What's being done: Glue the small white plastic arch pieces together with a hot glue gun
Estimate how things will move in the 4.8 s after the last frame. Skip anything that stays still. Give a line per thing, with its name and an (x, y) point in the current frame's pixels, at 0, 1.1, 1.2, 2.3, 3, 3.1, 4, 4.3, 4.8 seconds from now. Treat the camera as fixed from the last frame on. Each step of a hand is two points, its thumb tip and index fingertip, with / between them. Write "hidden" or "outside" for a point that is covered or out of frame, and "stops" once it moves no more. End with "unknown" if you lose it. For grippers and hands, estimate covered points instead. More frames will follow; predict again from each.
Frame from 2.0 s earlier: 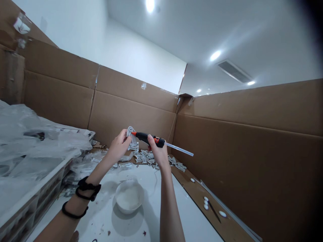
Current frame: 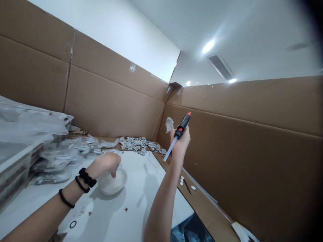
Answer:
black and orange hot glue gun: (182, 126) (148, 143) (148, 138) (142, 118) (130, 120) (130, 121) (135, 120) (130, 123) (130, 124)
white plastic arch piece: hidden hidden hidden (118, 124) (115, 123) (116, 124) (110, 121) stops
left hand: (114, 175)/(114, 171) (124, 161)/(122, 163) (126, 153)/(123, 157) (117, 119)/(117, 120) (113, 113)/(108, 124) (114, 114)/(109, 124) (116, 117)/(113, 119) stops
right hand: (173, 130)/(176, 129) (144, 136)/(143, 138) (143, 133)/(142, 136) (133, 118)/(131, 121) (124, 125)/(125, 126) (125, 124)/(126, 126) (128, 120)/(130, 126) (128, 122)/(127, 129) (126, 123)/(128, 132)

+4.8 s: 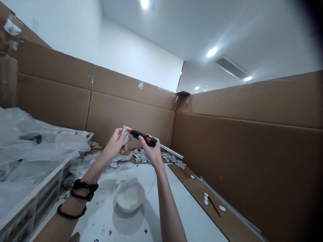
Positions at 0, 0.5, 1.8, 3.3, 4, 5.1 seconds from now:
black and orange hot glue gun: (143, 137) (143, 137) (154, 133) (149, 136) stops
left hand: (129, 132)/(128, 131) (129, 132)/(128, 131) (127, 130)/(125, 130) (130, 133)/(132, 132) (133, 136)/(136, 134) (133, 136)/(135, 133)
right hand: (140, 137)/(142, 145) (140, 137)/(143, 145) (151, 131)/(148, 141) (151, 133)/(146, 143) (148, 133)/(145, 143) (147, 134)/(148, 145)

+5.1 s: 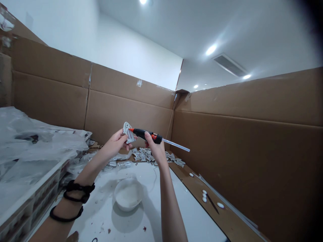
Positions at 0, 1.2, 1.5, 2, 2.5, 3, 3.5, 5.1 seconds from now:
black and orange hot glue gun: (146, 135) (149, 131) (149, 131) (149, 131) (148, 131) (148, 131) (148, 131) (159, 133)
white plastic arch piece: (129, 132) (130, 132) (130, 133) (130, 132) (130, 133) (129, 133) (129, 132) (143, 133)
left hand: (132, 135)/(134, 132) (133, 135)/(133, 134) (135, 137)/(134, 136) (133, 137)/(135, 135) (132, 139)/(134, 137) (133, 138)/(134, 137) (133, 139)/(134, 137) (129, 144)/(129, 141)
right hand: (146, 132)/(147, 144) (138, 138)/(139, 138) (138, 138)/(141, 137) (138, 138)/(141, 137) (138, 138)/(141, 137) (138, 138)/(140, 137) (137, 138)/(141, 136) (148, 137)/(152, 137)

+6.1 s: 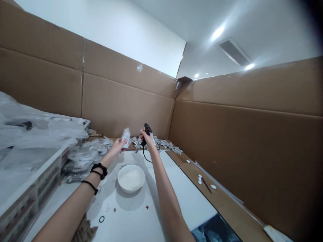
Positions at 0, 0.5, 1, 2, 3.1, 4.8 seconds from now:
black and orange hot glue gun: (145, 135) (141, 119) (138, 120) (156, 119) (159, 117) (171, 116)
small clear plastic bag: (126, 138) (129, 127) (126, 126) (136, 130) (138, 123) hidden
white plastic arch piece: hidden hidden (125, 135) (138, 138) (133, 141) hidden
left hand: (128, 140)/(127, 141) (134, 133)/(130, 126) (124, 122)/(132, 124) (134, 133)/(137, 134) (129, 132)/(134, 136) unknown

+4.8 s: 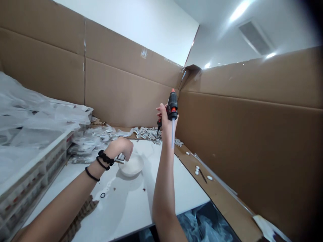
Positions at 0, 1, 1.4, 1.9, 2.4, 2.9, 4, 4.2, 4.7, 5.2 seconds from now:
black and orange hot glue gun: (172, 106) (171, 105) (166, 105) (149, 112) (151, 108) (154, 108) (149, 105) (145, 107) (146, 108) (141, 109)
white plastic arch piece: hidden (121, 157) (124, 151) (128, 131) (130, 119) (136, 112) (137, 110) (136, 111) (116, 102) (115, 101)
white plastic arch piece: hidden hidden hidden hidden (129, 129) hidden hidden hidden (127, 118) (127, 117)
small translucent plastic pane: hidden hidden hidden (139, 122) (140, 113) (143, 113) hidden hidden (137, 117) hidden
right hand: (163, 104)/(161, 107) (162, 104)/(161, 108) (156, 106)/(157, 109) (140, 115)/(142, 119) (143, 110)/(143, 115) (145, 108)/(145, 108) (141, 107)/(143, 111) (139, 109)/(140, 110) (139, 111)/(136, 113) (134, 113)/(135, 116)

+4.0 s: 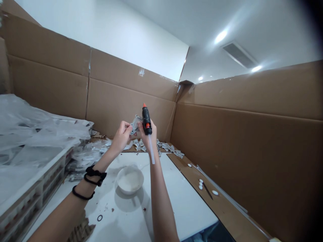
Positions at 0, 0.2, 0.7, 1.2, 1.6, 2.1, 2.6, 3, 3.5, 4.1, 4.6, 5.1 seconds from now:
black and orange hot glue gun: (146, 120) (143, 121) (144, 123) (139, 124) (152, 119) (137, 128) (140, 126) (138, 126) (140, 124) (143, 127) stops
white plastic arch piece: (135, 124) (134, 126) (116, 118) (115, 117) (125, 129) (126, 132) (129, 132) (130, 134) (132, 130) (127, 124) stops
white plastic arch piece: hidden hidden (126, 133) (126, 131) (139, 120) hidden hidden hidden hidden hidden hidden hidden
left hand: (134, 124)/(130, 128) (137, 125)/(133, 128) (118, 117)/(118, 119) (118, 118)/(119, 118) (124, 126)/(126, 124) (128, 126)/(128, 127) unknown
right hand: (139, 122)/(141, 125) (137, 124)/(139, 125) (137, 126)/(135, 128) (132, 128)/(134, 130) (145, 121)/(146, 123) (136, 134)/(134, 133) (135, 131)/(135, 129) (136, 133)/(135, 132) (138, 129)/(139, 129) (143, 125)/(142, 133) (145, 125)/(143, 133) (144, 125)/(147, 136)

